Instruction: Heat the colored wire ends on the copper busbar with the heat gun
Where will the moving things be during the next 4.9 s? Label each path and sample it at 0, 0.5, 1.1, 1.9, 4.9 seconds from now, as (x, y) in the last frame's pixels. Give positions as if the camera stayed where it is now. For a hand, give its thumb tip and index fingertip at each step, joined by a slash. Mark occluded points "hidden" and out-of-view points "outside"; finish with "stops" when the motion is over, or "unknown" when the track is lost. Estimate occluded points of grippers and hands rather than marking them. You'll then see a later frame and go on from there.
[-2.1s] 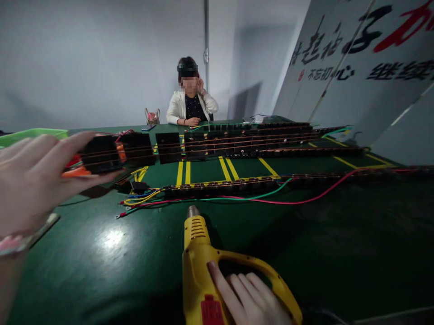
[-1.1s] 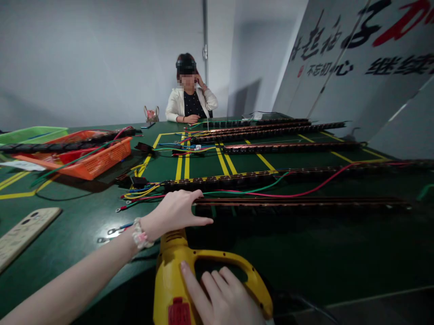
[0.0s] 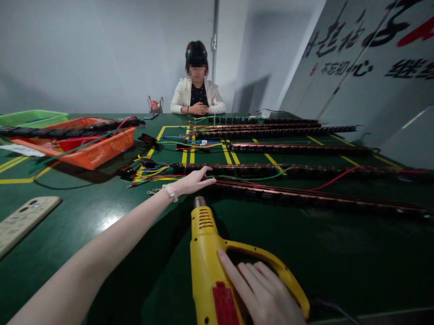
yellow heat gun: (214, 266) (220, 265) (216, 255) (143, 277) hidden
black and copper busbar with colored wires: (305, 198) (290, 203) (275, 201) (265, 199) (262, 196)
left hand: (215, 182)/(211, 173) (167, 210)/(171, 199) (150, 200)/(144, 208) (144, 193)/(136, 207) (143, 188)/(134, 203)
right hand: (241, 296)/(220, 251) (235, 303)/(224, 254) (215, 297)/(217, 243) (146, 296)/(132, 251) unknown

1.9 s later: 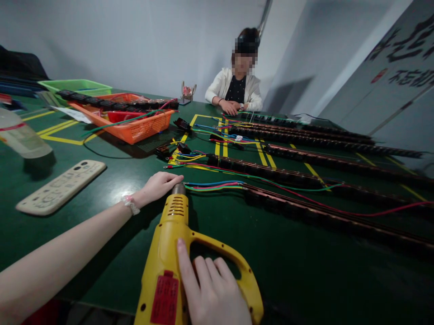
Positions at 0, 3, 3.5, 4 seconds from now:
yellow heat gun: (173, 257) hidden hidden (168, 248)
black and copper busbar with colored wires: (322, 215) (320, 211) (313, 210) (325, 212)

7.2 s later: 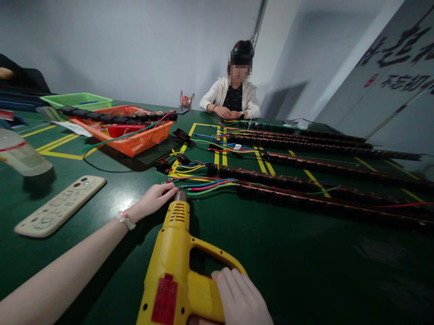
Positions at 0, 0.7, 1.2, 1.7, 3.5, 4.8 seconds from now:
yellow heat gun: (173, 262) (216, 263) (198, 269) (178, 275) (188, 267) hidden
right hand: (201, 323)/(214, 279) (244, 317)/(256, 287) unknown

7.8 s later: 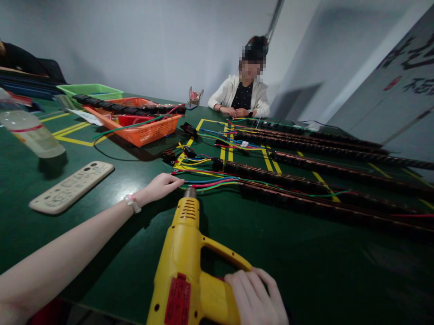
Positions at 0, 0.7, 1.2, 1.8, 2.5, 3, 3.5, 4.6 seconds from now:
yellow heat gun: (183, 262) (189, 264) (236, 252) (238, 249) (170, 267) (187, 266) (235, 246) (170, 264)
right hand: (213, 324)/(224, 281) (214, 314)/(232, 278) (259, 299)/(275, 269) (264, 277)/(268, 272) (201, 315)/(213, 282) (215, 314)/(228, 284) (256, 286)/(272, 266) (208, 316)/(212, 281)

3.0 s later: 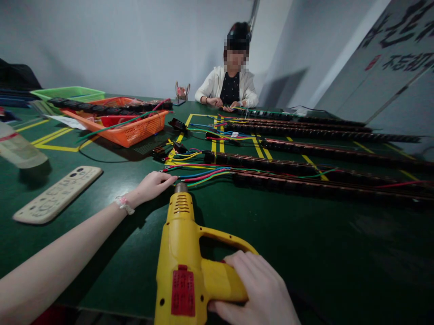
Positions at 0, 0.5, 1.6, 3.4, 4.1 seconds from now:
yellow heat gun: (184, 256) (231, 233) (165, 255) (194, 250) (160, 253)
black and copper busbar with colored wires: (313, 187) (310, 188) (306, 188) (303, 184) (308, 186)
right hand: (214, 296)/(225, 268) (252, 266)/(267, 246) (204, 297)/(209, 267) (222, 294)/(227, 262) (193, 289)/(203, 260)

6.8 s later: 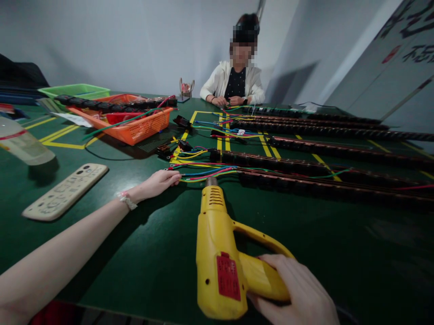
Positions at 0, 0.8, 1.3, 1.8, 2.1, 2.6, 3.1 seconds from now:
yellow heat gun: (221, 247) (193, 253) (170, 258) (194, 254) (224, 245) (246, 239) (200, 257)
black and copper busbar with colored wires: (322, 189) (318, 188) (322, 187) (329, 190) (331, 189) (327, 191) (331, 190)

